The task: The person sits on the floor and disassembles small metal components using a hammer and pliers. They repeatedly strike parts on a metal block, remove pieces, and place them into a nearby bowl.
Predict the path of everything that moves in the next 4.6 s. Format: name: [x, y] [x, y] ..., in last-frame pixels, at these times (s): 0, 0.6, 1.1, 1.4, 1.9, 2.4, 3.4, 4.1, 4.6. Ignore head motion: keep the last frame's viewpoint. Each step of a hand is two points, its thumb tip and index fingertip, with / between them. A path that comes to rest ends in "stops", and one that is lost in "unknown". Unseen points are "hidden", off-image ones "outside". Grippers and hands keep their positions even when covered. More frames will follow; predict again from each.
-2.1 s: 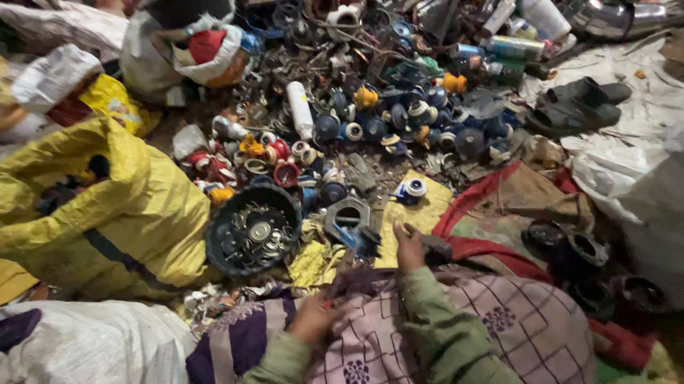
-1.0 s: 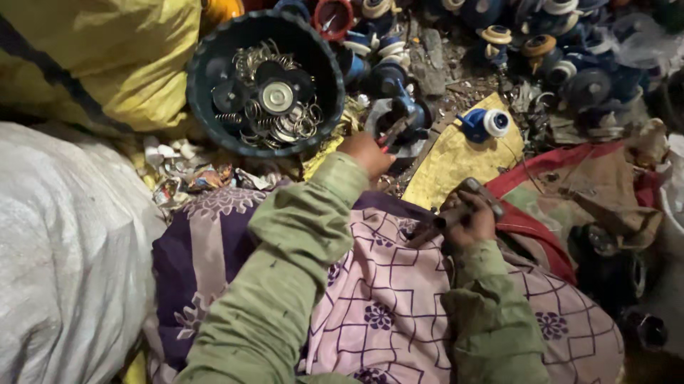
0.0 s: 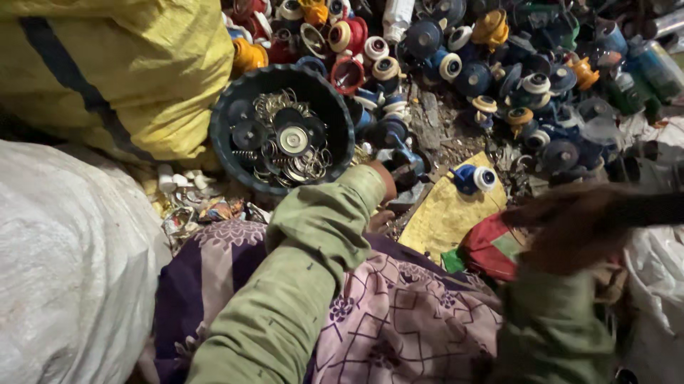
small sledge hammer: [636, 211] [595, 201] [462, 165] [642, 215] [442, 162] [461, 248] [470, 252] stops
red-handled pliers: [400, 173] [399, 163] [382, 156] [390, 166] [383, 152] [406, 172] [394, 174] [380, 193] [381, 197]
blue gas regulator body: [407, 161] [409, 151] [405, 158] [406, 154] [402, 146] [415, 156] [406, 159] [412, 160] [417, 166]
left hand: [391, 187]/[383, 180] [392, 187]/[384, 178] [391, 189]/[384, 177] [394, 191]/[387, 179] [392, 192]/[386, 178] [392, 192]/[383, 165] [387, 192]/[369, 181] [382, 213]/[369, 196] [383, 206]/[381, 210]
right hand: [531, 178]/[529, 175] [587, 223]/[538, 229] [452, 182]/[446, 206] [552, 192]/[523, 204] [435, 171]/[437, 197] [449, 233]/[448, 249] [461, 227]/[464, 234] stops

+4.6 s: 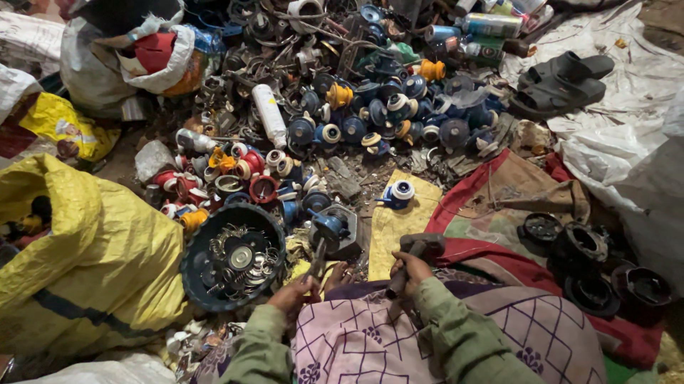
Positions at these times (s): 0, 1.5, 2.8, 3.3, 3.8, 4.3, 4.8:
small sledge hammer: [409, 262] [407, 261] [408, 263] [395, 238] [354, 197] [414, 157] [359, 203]
red-handled pliers: [316, 265] [316, 241] [326, 243] [328, 244] [325, 245] [325, 244] [323, 240]
blue gas regulator body: [328, 225] [326, 219] [324, 210] [324, 214] [324, 215] [328, 215] [323, 210]
left hand: [320, 272]/[325, 274] [331, 253]/[310, 234] [338, 262]/[313, 259] [337, 264]/[316, 261] [339, 267]/[315, 263] [340, 268]/[317, 265] [339, 269]/[323, 254]
right hand: [392, 246]/[395, 250] [392, 248]/[394, 251] [390, 250]/[397, 254] [381, 257]/[388, 263] [346, 213]/[357, 209] [401, 180]/[404, 195] [366, 226]/[376, 240]

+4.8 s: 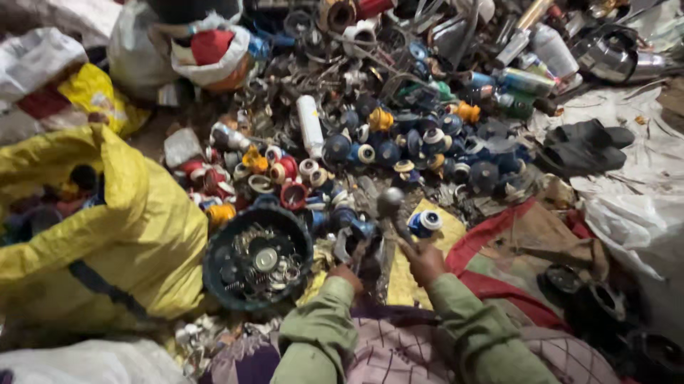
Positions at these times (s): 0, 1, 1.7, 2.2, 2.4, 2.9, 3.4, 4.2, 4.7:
small sledge hammer: [402, 226] [465, 194] [376, 223] [610, 108] [428, 204] [486, 182] [403, 231] [587, 121] [433, 241]
left hand: [372, 289]/[354, 272] [370, 288]/[353, 275] [370, 286]/[352, 276] [373, 293]/[351, 281] [370, 291]/[353, 280] [364, 282]/[345, 273] [352, 283]/[347, 275] [366, 287]/[344, 276] [353, 286]/[345, 266]
right hand: [407, 250]/[414, 266] [462, 211]/[455, 226] [382, 240]/[396, 263] [561, 120]/[534, 151] [419, 211]/[429, 229] [494, 210]/[481, 234] [424, 229]/[430, 250] [545, 168]/[510, 183] [423, 242]/[428, 264]

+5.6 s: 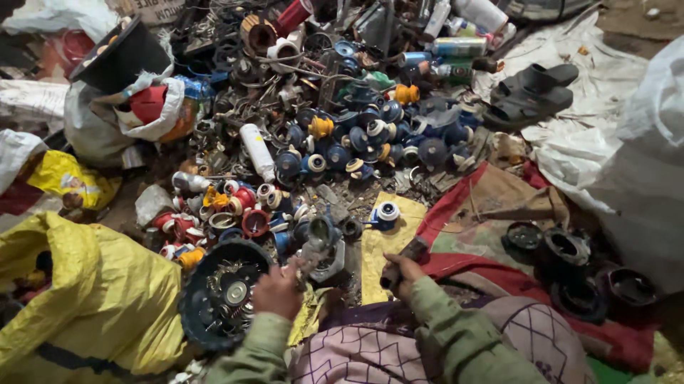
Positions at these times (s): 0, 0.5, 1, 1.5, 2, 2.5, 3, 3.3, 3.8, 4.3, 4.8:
small sledge hammer: [404, 261] [407, 260] [407, 256] [407, 256] [405, 257] [407, 258] [409, 259] [405, 262] [375, 299] stops
red-handled pliers: [302, 267] [308, 281] [289, 300] [286, 298] [280, 292] [257, 291] [251, 294] [286, 306] [294, 338] [307, 342] [284, 335]
blue gas regulator body: [318, 235] [330, 244] [306, 264] [309, 267] [299, 264] [268, 247] [251, 246] [302, 272] [312, 291] [331, 293] [304, 289]
left hand: [296, 287]/[297, 262] [305, 300]/[300, 273] [282, 331]/[278, 299] [278, 318]/[280, 294] [271, 318]/[276, 293] [260, 321]/[258, 294] [256, 329]/[246, 298] [283, 338]/[279, 310] [291, 380]/[277, 341] outside/[288, 343] [289, 382]/[265, 345]
right hand: [385, 254]/[390, 259] [386, 252]/[391, 259] [388, 248]/[393, 253] [388, 247]/[394, 252] [387, 247]/[393, 253] [390, 248]/[396, 253] [390, 249]/[396, 255] [388, 252]/[392, 261] [348, 291]/[367, 301] [344, 286]/[339, 288] [373, 259]/[362, 263]

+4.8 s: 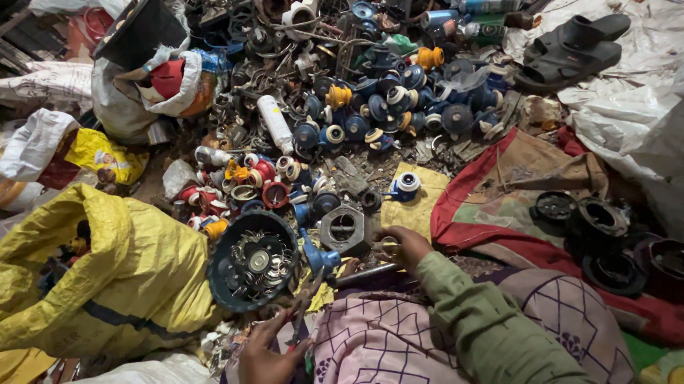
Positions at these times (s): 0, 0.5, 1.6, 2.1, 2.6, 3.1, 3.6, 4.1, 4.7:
red-handled pliers: [301, 301] [310, 295] [304, 269] [300, 294] [325, 338] [352, 339] [361, 340] [341, 336] [331, 324]
blue gas regulator body: [320, 258] [327, 252] [329, 244] [328, 253] [334, 295] [361, 295] [369, 296] [346, 292] [339, 295]
left hand: [307, 344]/[284, 310] [310, 340]/[292, 304] [294, 285]/[295, 265] [299, 337]/[278, 302] [336, 369]/[316, 342] [350, 377]/[333, 346] [337, 380]/[340, 351] [346, 373]/[323, 344] [347, 357]/[326, 323]
right hand: [389, 229]/[378, 233] [390, 228]/[383, 237] [378, 236]/[375, 235] [360, 242]/[356, 250] [373, 261]/[367, 242] [363, 252]/[345, 233] [380, 223]/[370, 210] [372, 215]/[366, 195] outside

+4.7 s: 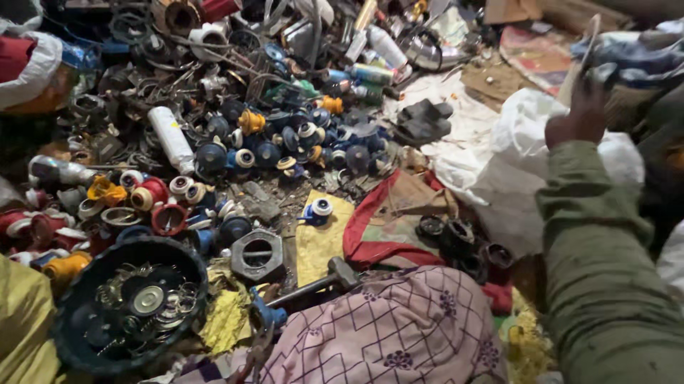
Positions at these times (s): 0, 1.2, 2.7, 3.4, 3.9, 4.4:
red-handled pliers: [260, 347] [252, 369] [220, 369] [221, 371] [225, 372] [228, 368]
blue gas regulator body: [267, 314] [263, 321] [221, 326] [220, 324] [225, 326] [228, 324]
left hand: [280, 378]/[255, 347] outside/[243, 373] outside/[241, 382] outside/[245, 376] outside/[249, 379] outside/[249, 380]
right hand: [568, 112]/[580, 73] [486, 213]/[486, 216] [346, 291]/[351, 290] [345, 313]/[346, 314] [337, 307]/[332, 302] [354, 252]/[357, 245]

